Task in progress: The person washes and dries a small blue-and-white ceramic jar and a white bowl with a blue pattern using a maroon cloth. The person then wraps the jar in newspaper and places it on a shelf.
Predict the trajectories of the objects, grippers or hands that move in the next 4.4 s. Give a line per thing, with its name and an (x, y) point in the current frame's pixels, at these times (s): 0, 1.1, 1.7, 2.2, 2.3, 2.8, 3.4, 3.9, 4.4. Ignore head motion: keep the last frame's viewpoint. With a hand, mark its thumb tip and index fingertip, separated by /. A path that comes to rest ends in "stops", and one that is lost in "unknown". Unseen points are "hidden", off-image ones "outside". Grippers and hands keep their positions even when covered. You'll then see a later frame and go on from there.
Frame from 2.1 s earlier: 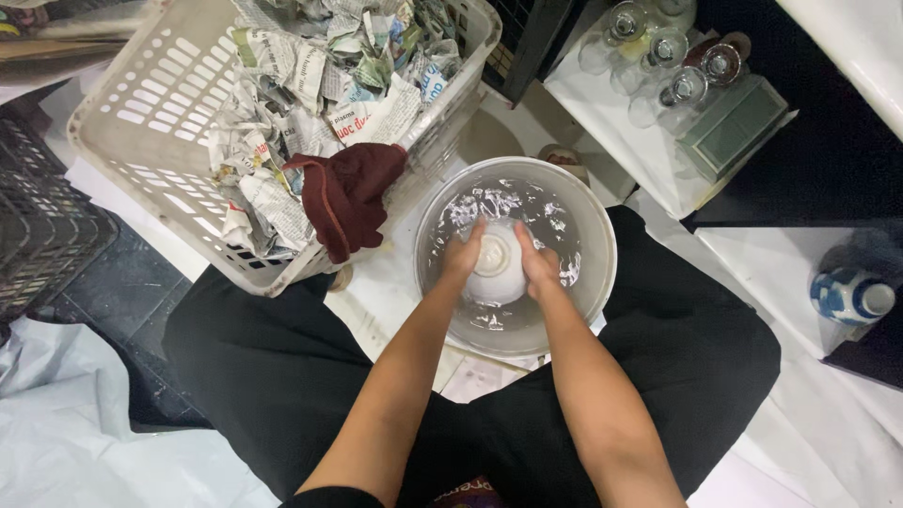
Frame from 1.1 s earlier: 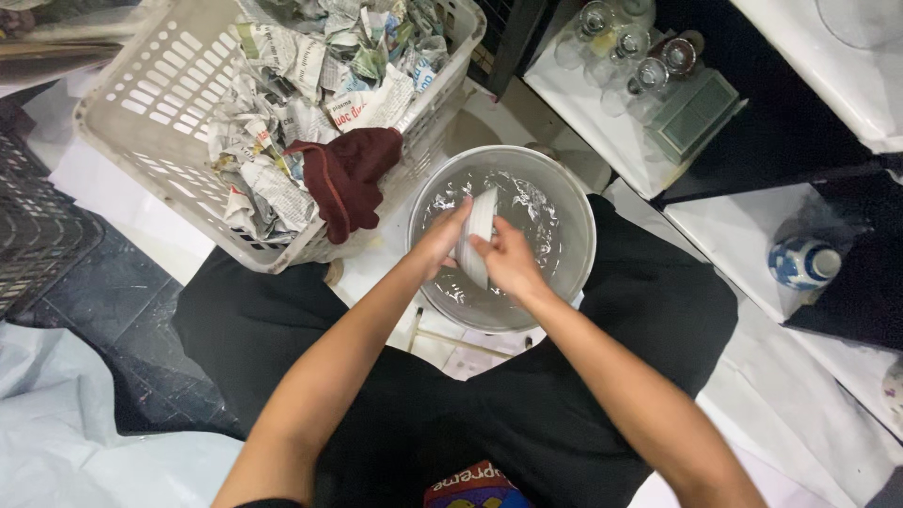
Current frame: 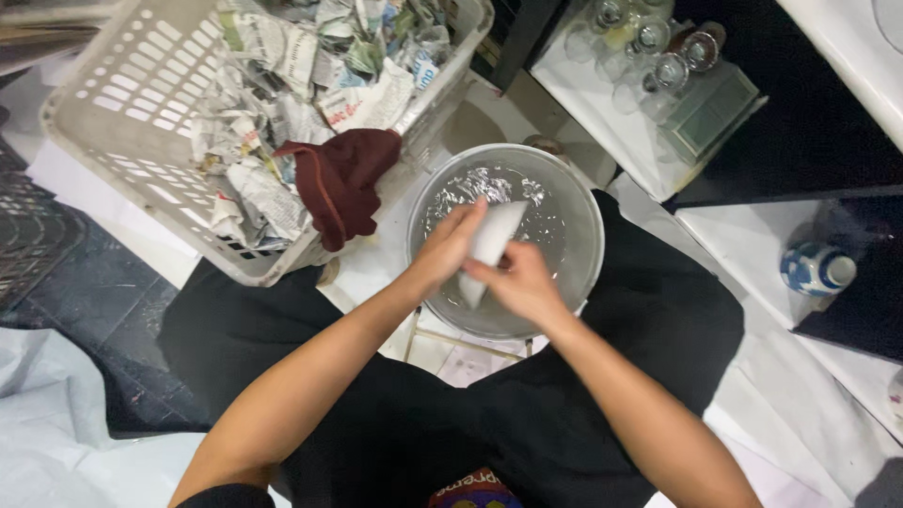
white bowl with blue pattern: (490, 250) (521, 219) (506, 244) (502, 239) (499, 234) (508, 236) (508, 230) (506, 210) (487, 204)
maroon cloth: (340, 182) (340, 182) (340, 182) (340, 182) (340, 182) (357, 179) (341, 156) (354, 157) (368, 221)
left hand: (480, 198)/(488, 210) (454, 258)/(462, 248) (462, 217)/(456, 219) (456, 206)/(451, 186) (436, 191)/(433, 170) (328, 156)/(302, 175) (278, 99)/(260, 82) (321, 113)/(299, 112) (371, 229)/(382, 167)
right hand: (465, 270)/(470, 255) (500, 242)/(505, 237) (499, 245)/(492, 230) (483, 253)/(481, 243) (484, 250)/(483, 239) (494, 243)/(496, 241) (492, 239)/(489, 230) (500, 231)/(495, 208) (483, 227)/(479, 200)

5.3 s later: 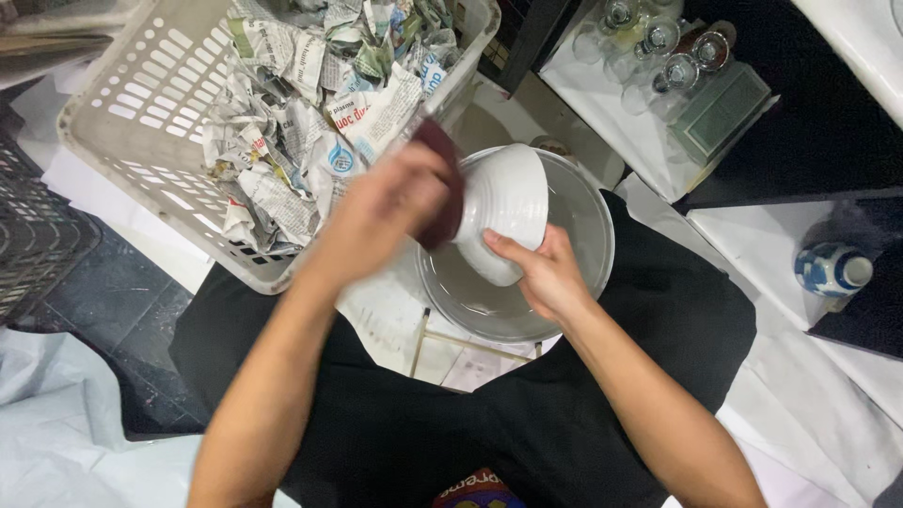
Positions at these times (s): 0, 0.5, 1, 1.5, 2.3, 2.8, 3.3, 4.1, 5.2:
white bowl with blue pattern: (504, 213) (489, 214) (473, 215) (468, 235) (492, 226) (487, 236) (478, 230) (498, 188) (476, 253)
maroon cloth: (439, 183) (524, 232) (410, 262) (542, 304) (388, 224) (390, 219) (383, 218) (390, 230) (394, 248)
left hand: (442, 196)/(450, 175) (484, 221)/(479, 166) (413, 176)/(461, 168) (454, 214)/(484, 199) (461, 194)/(464, 147) (462, 200)/(461, 155) (459, 202)/(463, 167) (452, 224)/(438, 164) (458, 226)/(480, 197)
right hand: (494, 239)/(489, 220) (524, 215)/(494, 192) (458, 309)/(434, 246) (512, 224)/(509, 201) (535, 223)/(531, 206) (526, 227)/(529, 222) (517, 228)/(511, 210) (537, 203)/(531, 186) (509, 239)/(518, 232)

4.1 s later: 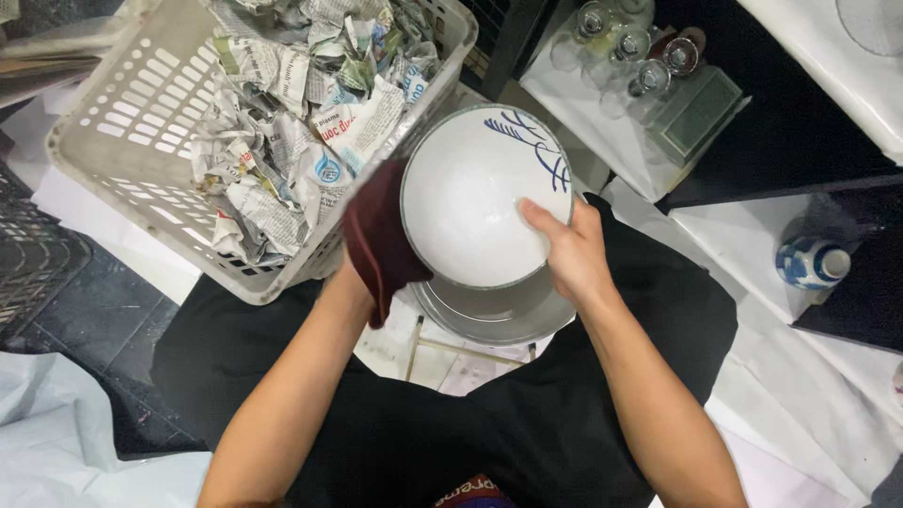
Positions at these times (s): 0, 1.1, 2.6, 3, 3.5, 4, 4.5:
white bowl with blue pattern: (485, 196) (465, 260) (454, 204) (475, 230) (461, 235) (462, 247) (481, 235)
maroon cloth: (378, 240) (385, 256) (402, 283) (386, 216) (391, 170) (400, 192) (404, 197)
left hand: (441, 233)/(425, 174) (446, 234)/(468, 205) (390, 192)/(416, 184) (373, 180)/(428, 178) (401, 189)/(439, 195) (395, 197)/(437, 192) (399, 187)/(442, 192)
right hand: (523, 210)/(517, 194) (497, 246)/(506, 239) (492, 215)/(481, 233) (514, 228)/(513, 248) (500, 234)/(501, 250) (490, 223)/(488, 237) (516, 216)/(524, 235)

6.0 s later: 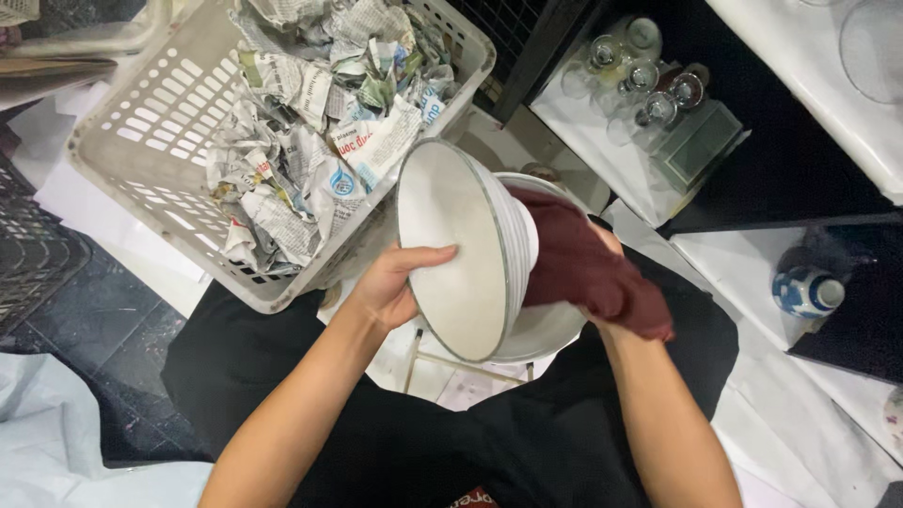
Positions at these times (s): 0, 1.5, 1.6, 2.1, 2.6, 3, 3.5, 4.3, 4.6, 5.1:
white bowl with blue pattern: (463, 250) (502, 247) (502, 251) (508, 274) (521, 287) (503, 222) (507, 231) (490, 192) (491, 195) (491, 200)
maroon cloth: (586, 264) (608, 268) (596, 291) (585, 318) (598, 251) (565, 267) (586, 206) (625, 243) (461, 202) (426, 238)
left hand: (445, 248)/(466, 221) (465, 240)/(476, 216) (465, 242)/(473, 214) (476, 266)/(489, 239) (483, 260)/(481, 241) (477, 239)/(481, 214) (441, 237)/(454, 185) (398, 199)/(433, 171) (450, 241)/(447, 191) (449, 215)/(447, 160)
right hand: (513, 245)/(496, 198) (507, 266)/(547, 216) (506, 265)/(550, 219) (481, 274)/(530, 206) (489, 282)/(570, 212) (514, 274)/(593, 210) (579, 216)/(585, 196) (541, 276)/(522, 215) (450, 316)/(447, 220) (433, 343)/(444, 246)

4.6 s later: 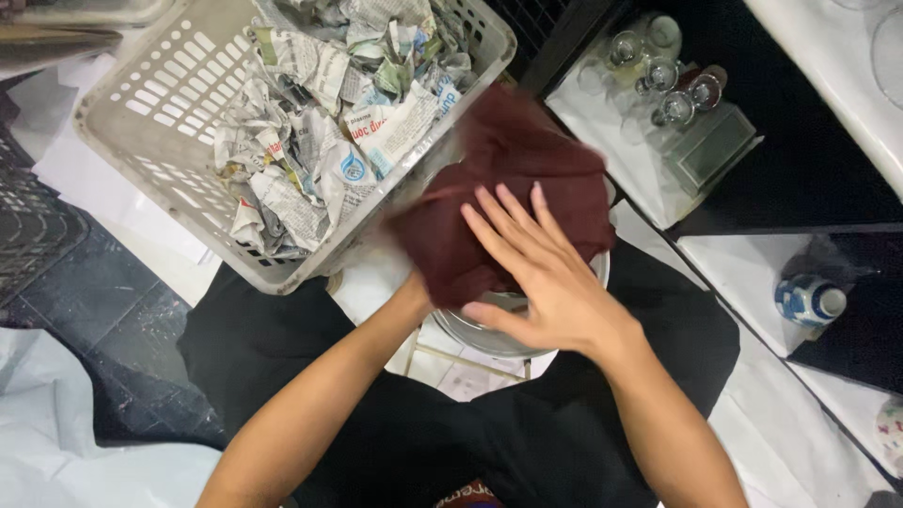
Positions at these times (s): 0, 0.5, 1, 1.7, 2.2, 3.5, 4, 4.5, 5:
white bowl with blue pattern: (524, 194) (526, 199) (513, 198) (483, 202) (518, 218) (513, 217) (495, 217) (483, 220) (487, 218)
maroon cloth: (501, 198) (454, 232) (512, 236) (525, 245) (515, 262) (516, 256) (506, 259) (502, 255) (514, 251)
left hand: (476, 236)/(475, 187) (484, 211)/(483, 156) (456, 175)/(470, 144) (420, 163)/(462, 173) (460, 195)/(498, 227) (459, 196)/(495, 220) (446, 183)/(484, 200) (447, 174)/(479, 188) (443, 173)/(477, 189)
right hand: (481, 311)/(484, 215) (456, 337)/(471, 241) (441, 308)/(471, 202) (504, 290)/(475, 259) (488, 296)/(473, 240) (499, 303)/(478, 249) (513, 304)/(475, 256) (505, 306)/(467, 255) (515, 301)/(467, 257)

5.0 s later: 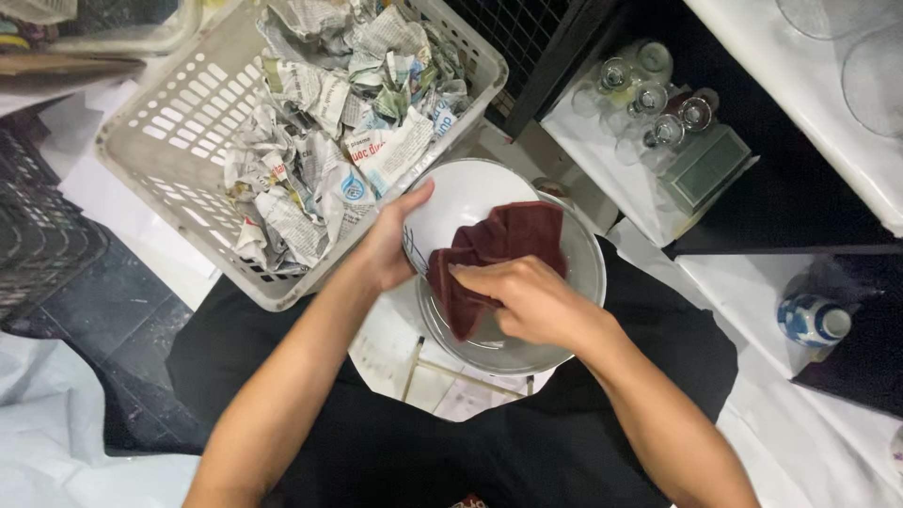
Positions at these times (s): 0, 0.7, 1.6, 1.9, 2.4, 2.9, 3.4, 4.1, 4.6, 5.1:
white bowl with blue pattern: (473, 226) (469, 219) (473, 224) (477, 228) (488, 245) (465, 230) (466, 230) (465, 252) (471, 240) (468, 280)
maroon cloth: (497, 257) (518, 248) (461, 259) (450, 269) (481, 214) (475, 254) (469, 244) (506, 235) (516, 222) (496, 226)
left hand: (426, 183)/(463, 198) (419, 174)/(460, 186) (426, 189)/(440, 175) (431, 189)/(444, 172) (455, 203)/(470, 181) (422, 188)/(438, 171) (430, 203)/(444, 173) (432, 210)/(456, 187) (428, 204)/(448, 175) (467, 248)/(491, 220)
right hand: (500, 306)/(451, 264) (533, 222)/(529, 217) (464, 265)/(464, 235) (457, 266)/(457, 241) (477, 265)/(464, 239) (473, 284)/(469, 270) (474, 280)/(480, 258) (486, 260)/(513, 180) (489, 237)/(500, 217) (489, 242)/(504, 215)

